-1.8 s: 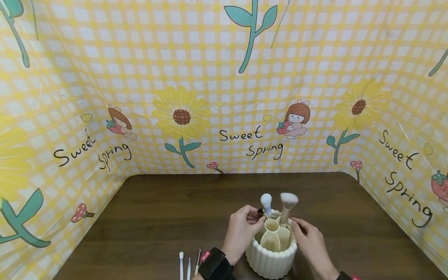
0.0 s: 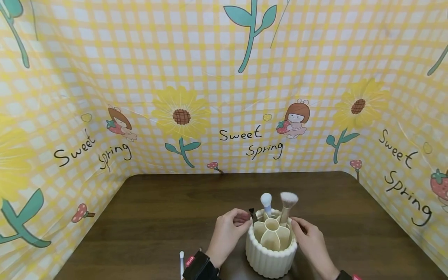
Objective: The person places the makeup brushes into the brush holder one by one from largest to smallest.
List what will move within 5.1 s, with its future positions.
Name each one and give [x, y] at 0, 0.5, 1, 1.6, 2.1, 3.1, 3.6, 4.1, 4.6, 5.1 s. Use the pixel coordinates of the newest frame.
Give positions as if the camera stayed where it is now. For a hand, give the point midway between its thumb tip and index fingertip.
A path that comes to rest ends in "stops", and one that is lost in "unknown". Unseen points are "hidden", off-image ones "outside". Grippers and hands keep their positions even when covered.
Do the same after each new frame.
cream brush with small brown tip: hidden [204, 267] [204, 267] [204, 267] [203, 272] [204, 271] [205, 262] [214, 236] [226, 213] [249, 214]
left hand: [243, 218] [221, 214] [201, 223] [203, 244] [202, 254] [197, 258] [201, 244] [210, 213] [217, 195] [238, 198]

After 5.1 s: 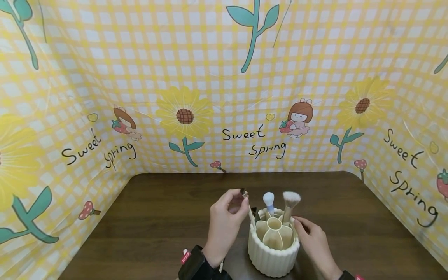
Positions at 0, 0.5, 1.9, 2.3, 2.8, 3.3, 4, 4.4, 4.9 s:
cream brush with small brown tip: [251, 212] [257, 220] [258, 226] stops
left hand: [240, 197] [249, 209] [253, 224] [251, 226] [249, 227] [224, 226] [188, 237] [181, 250] [181, 258]

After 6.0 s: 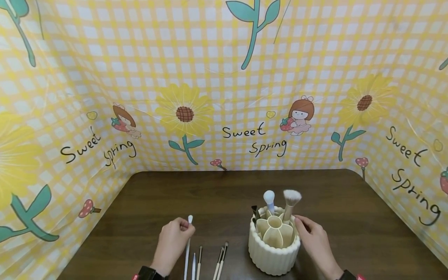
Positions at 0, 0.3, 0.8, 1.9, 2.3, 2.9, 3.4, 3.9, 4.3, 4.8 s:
slim pale blue brush with white tip: [188, 248] [199, 234] [233, 206] [258, 215] stops
left hand: [185, 226] [195, 214] [222, 195] [252, 217] [251, 218] [231, 215] [220, 227] [220, 246] [220, 249] [218, 250]

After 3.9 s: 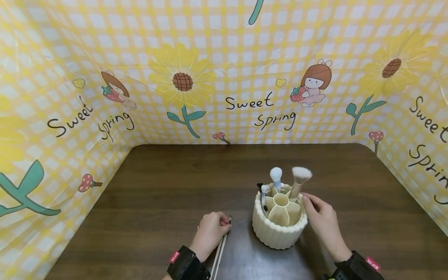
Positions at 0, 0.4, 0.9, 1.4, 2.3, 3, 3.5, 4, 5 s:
cream brush with flat dark tip: [223, 246] [224, 246] [225, 247] [227, 245] [229, 214] [244, 194] [259, 201] [264, 208] [264, 207]
left hand: [224, 224] [223, 227] [222, 229] [220, 228] [221, 193] [229, 177] [245, 186] [255, 201] [255, 207]

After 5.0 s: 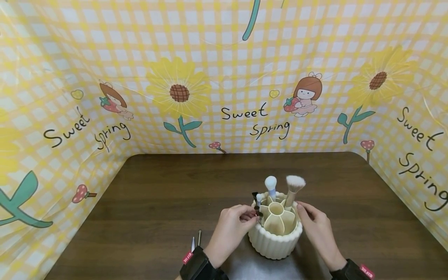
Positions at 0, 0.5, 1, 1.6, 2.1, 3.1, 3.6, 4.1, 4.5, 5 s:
cream brush with flat dark tip: [258, 213] [261, 192] stops
right hand: [288, 201] [289, 201] [288, 207] [277, 213] [276, 217] [275, 217] [273, 218] [273, 219] [271, 220] [287, 219]

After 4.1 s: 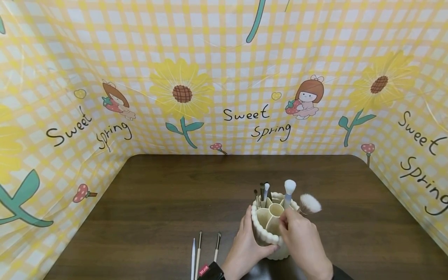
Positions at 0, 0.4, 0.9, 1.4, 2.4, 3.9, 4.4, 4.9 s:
cream brush with narrow dark tip: [216, 250] [216, 250] [216, 250] [216, 250] [215, 259] [221, 196] [246, 202] [258, 210]
left hand: [256, 222] [256, 222] [256, 222] [252, 223] [213, 242] [208, 186] [230, 194] [248, 204]
right hand: [275, 220] [273, 221] [289, 220] [298, 206] [292, 207] stops

